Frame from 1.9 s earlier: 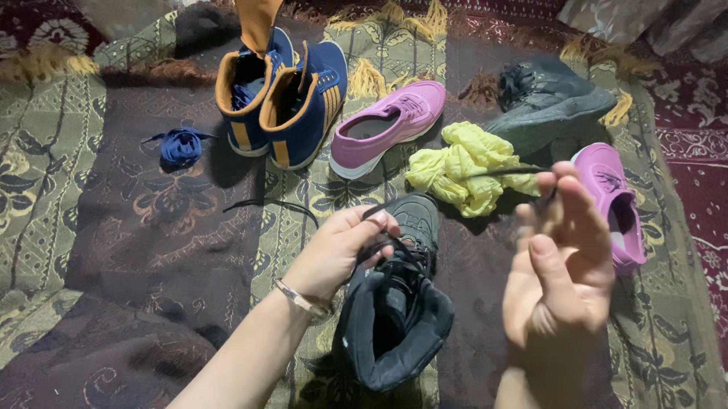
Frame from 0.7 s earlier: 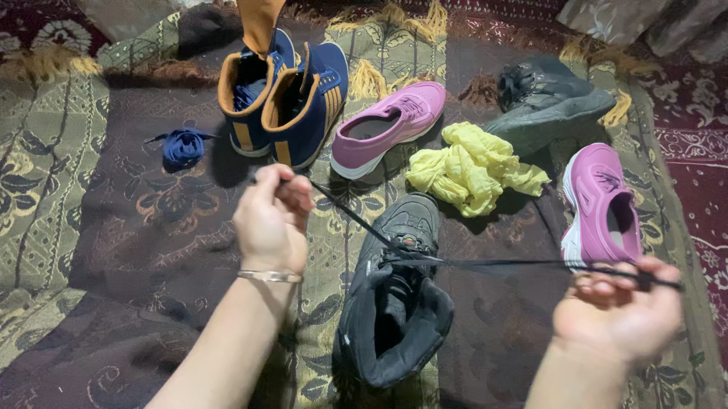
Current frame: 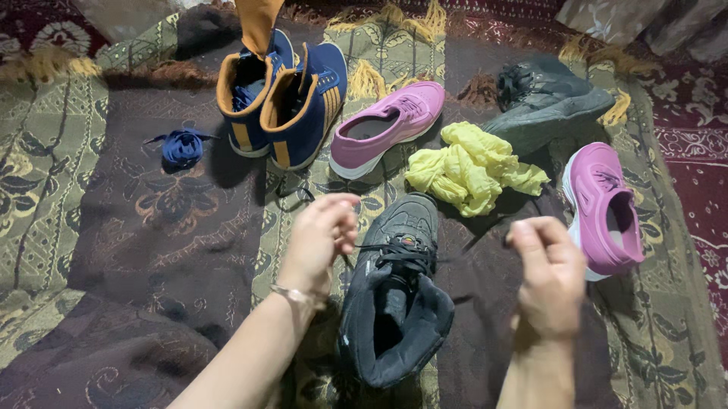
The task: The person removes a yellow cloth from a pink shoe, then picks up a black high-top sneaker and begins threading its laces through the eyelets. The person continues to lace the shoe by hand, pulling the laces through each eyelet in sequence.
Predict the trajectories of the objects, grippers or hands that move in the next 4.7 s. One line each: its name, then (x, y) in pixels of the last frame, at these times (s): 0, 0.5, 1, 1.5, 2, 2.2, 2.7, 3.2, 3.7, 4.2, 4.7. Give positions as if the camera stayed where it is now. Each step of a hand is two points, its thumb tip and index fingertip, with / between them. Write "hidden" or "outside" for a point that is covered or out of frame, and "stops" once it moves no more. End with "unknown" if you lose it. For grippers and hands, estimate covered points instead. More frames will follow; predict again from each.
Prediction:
black high-top sneaker: (396, 290) (396, 290) (396, 290) (396, 295) (364, 286) (347, 284) (347, 283) (344, 281) stops
black shoelace: (398, 252) (411, 246) (401, 215) (410, 243) (381, 245) (362, 239) (359, 240) (359, 235) (356, 238) (363, 250) (359, 246)
left hand: (349, 200)/(359, 198) (405, 240)/(411, 233) (334, 184)/(337, 180) (409, 241)/(420, 233) (370, 238)/(375, 233) (345, 251)/(352, 250) (339, 256)/(341, 253) (342, 252)/(340, 255) (344, 257)/(345, 255) (347, 280)/(350, 272) (346, 270)/(354, 265)
right hand: (521, 224)/(512, 231) (441, 256)/(436, 243) (501, 242)/(502, 239) (439, 250)/(447, 243) (407, 300)/(382, 285) (395, 320)/(360, 295) (366, 285)/(369, 270) (352, 283)/(355, 271) (356, 272)/(363, 251) (387, 299)/(390, 301) (365, 281)/(370, 274)

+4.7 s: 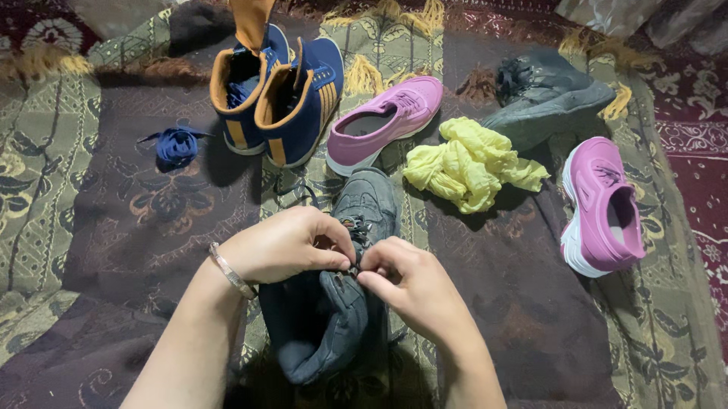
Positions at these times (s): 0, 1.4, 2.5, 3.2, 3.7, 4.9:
black shoelace: (357, 244) (363, 252) (370, 253) stops
right hand: (363, 280)/(369, 273) (393, 299)/(399, 296) (382, 264)/(386, 259) (397, 273)/(398, 261) (374, 277)/(381, 274) (382, 282)/(380, 273)

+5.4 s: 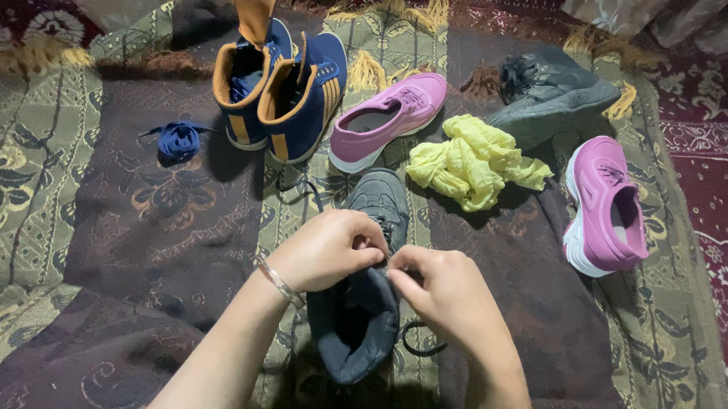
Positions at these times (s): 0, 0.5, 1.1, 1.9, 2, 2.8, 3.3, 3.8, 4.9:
black high-top sneaker: (359, 278) (379, 283) (382, 281) (415, 284) (414, 285) (445, 310) (436, 310) (430, 303) (434, 297)
black shoelace: (384, 248) (415, 251) (384, 224) (391, 213) (391, 213) (389, 226) (390, 227) (399, 214) (407, 219)
left hand: (377, 257)/(378, 251) (409, 260)/(413, 255) (368, 187)/(379, 198) (333, 169)/(345, 174) (332, 166)/(343, 169) (432, 313)/(405, 300) (429, 277)/(431, 237) (409, 257)/(408, 247) (416, 272)/(414, 276)
right hand: (389, 275)/(393, 269) (424, 234)/(418, 237) (394, 273)/(397, 266) (455, 245)/(452, 237) (437, 245)/(422, 235) (461, 246)/(452, 255) (463, 229)/(451, 234) (459, 224)/(446, 230) (467, 228)/(452, 233)

